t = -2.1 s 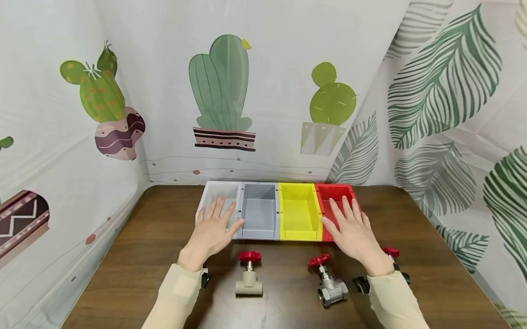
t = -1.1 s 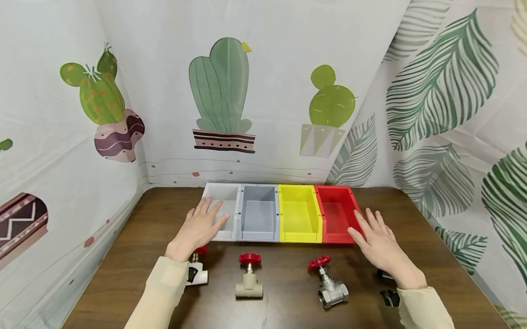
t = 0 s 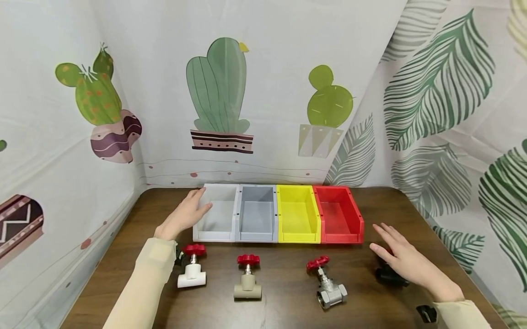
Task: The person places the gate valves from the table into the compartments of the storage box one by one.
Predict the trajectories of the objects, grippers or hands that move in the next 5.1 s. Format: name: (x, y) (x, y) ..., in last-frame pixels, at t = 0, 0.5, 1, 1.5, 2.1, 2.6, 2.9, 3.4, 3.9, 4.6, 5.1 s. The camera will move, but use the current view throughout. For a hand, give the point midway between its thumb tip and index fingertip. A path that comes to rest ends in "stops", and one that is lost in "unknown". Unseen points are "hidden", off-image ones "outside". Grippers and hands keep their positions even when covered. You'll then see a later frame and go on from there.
black gate valve with red handwheel: (388, 272) (388, 272) (388, 272) (388, 272) (386, 267) (387, 268) (388, 265) (387, 256) (380, 243) (360, 225) (347, 214)
left hand: (209, 196) (206, 196) (204, 205) stops
right hand: (375, 237) (379, 243) (378, 256) (376, 263) (381, 267) (383, 268) (383, 265) (383, 256) (378, 242) (358, 223) (345, 212)

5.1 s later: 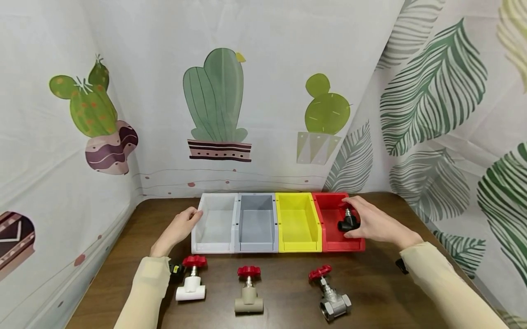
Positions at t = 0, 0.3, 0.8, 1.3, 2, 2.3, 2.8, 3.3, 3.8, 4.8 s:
black gate valve with red handwheel: (348, 220) (341, 219) (333, 217) (331, 220) stops
right hand: (345, 218) (338, 216) (331, 216) (330, 219) (328, 221) (328, 220) (328, 219) (328, 218) (333, 217) (338, 225)

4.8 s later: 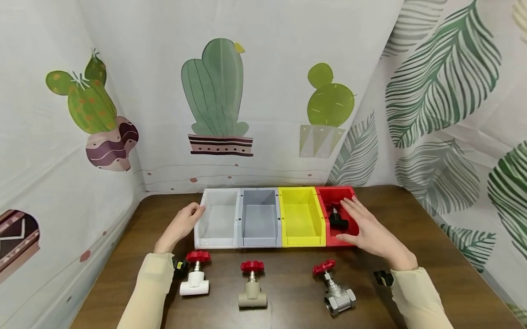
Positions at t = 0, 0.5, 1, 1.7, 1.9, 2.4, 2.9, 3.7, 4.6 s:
right hand: (342, 220) (339, 232) (340, 246) (332, 272) (331, 278) (328, 286) stops

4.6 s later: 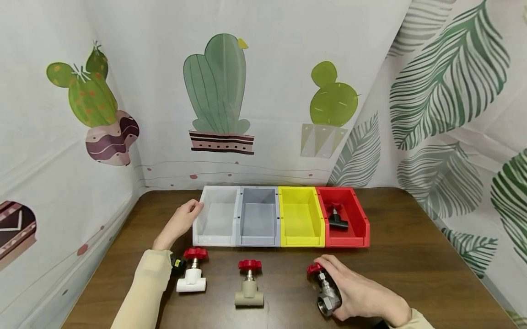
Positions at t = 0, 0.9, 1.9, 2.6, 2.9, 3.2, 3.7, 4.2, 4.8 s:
silver metal gate valve with red handwheel: (327, 292) (325, 272) (313, 235) (304, 224) (301, 220) (297, 217) (295, 217) stops
right hand: (326, 288) (326, 267) (313, 232) (303, 222) (300, 216) (297, 213) stops

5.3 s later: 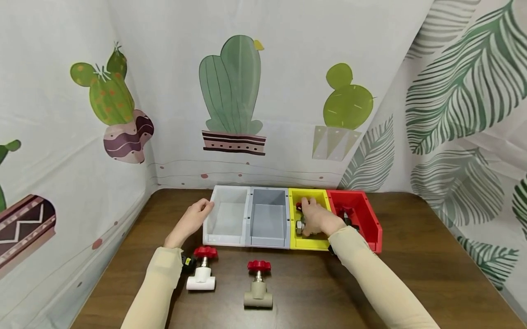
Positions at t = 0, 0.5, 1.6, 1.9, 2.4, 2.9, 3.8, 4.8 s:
left hand: (213, 208) (213, 208) (213, 208) (213, 208) (213, 208) (213, 208) (214, 208) (202, 203)
right hand: (304, 216) (303, 212) (350, 197) (369, 198) (379, 207) (373, 211) stops

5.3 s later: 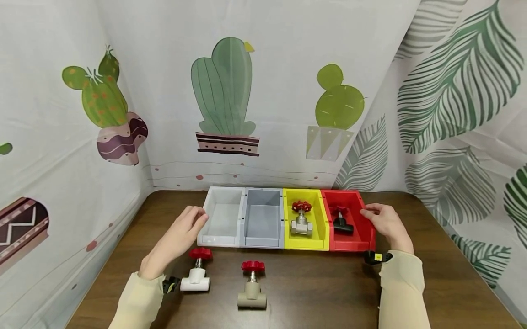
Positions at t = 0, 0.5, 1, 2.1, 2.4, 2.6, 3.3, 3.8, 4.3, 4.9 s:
beige gate valve with red handwheel: (252, 289) (252, 289) (252, 289) (252, 289) (252, 289) (252, 289) (253, 290) (253, 290) (255, 286) (255, 263)
left hand: (208, 217) (228, 235) (249, 254) (261, 279) (261, 284) (259, 286) (259, 285) (259, 286) (261, 282) (261, 260)

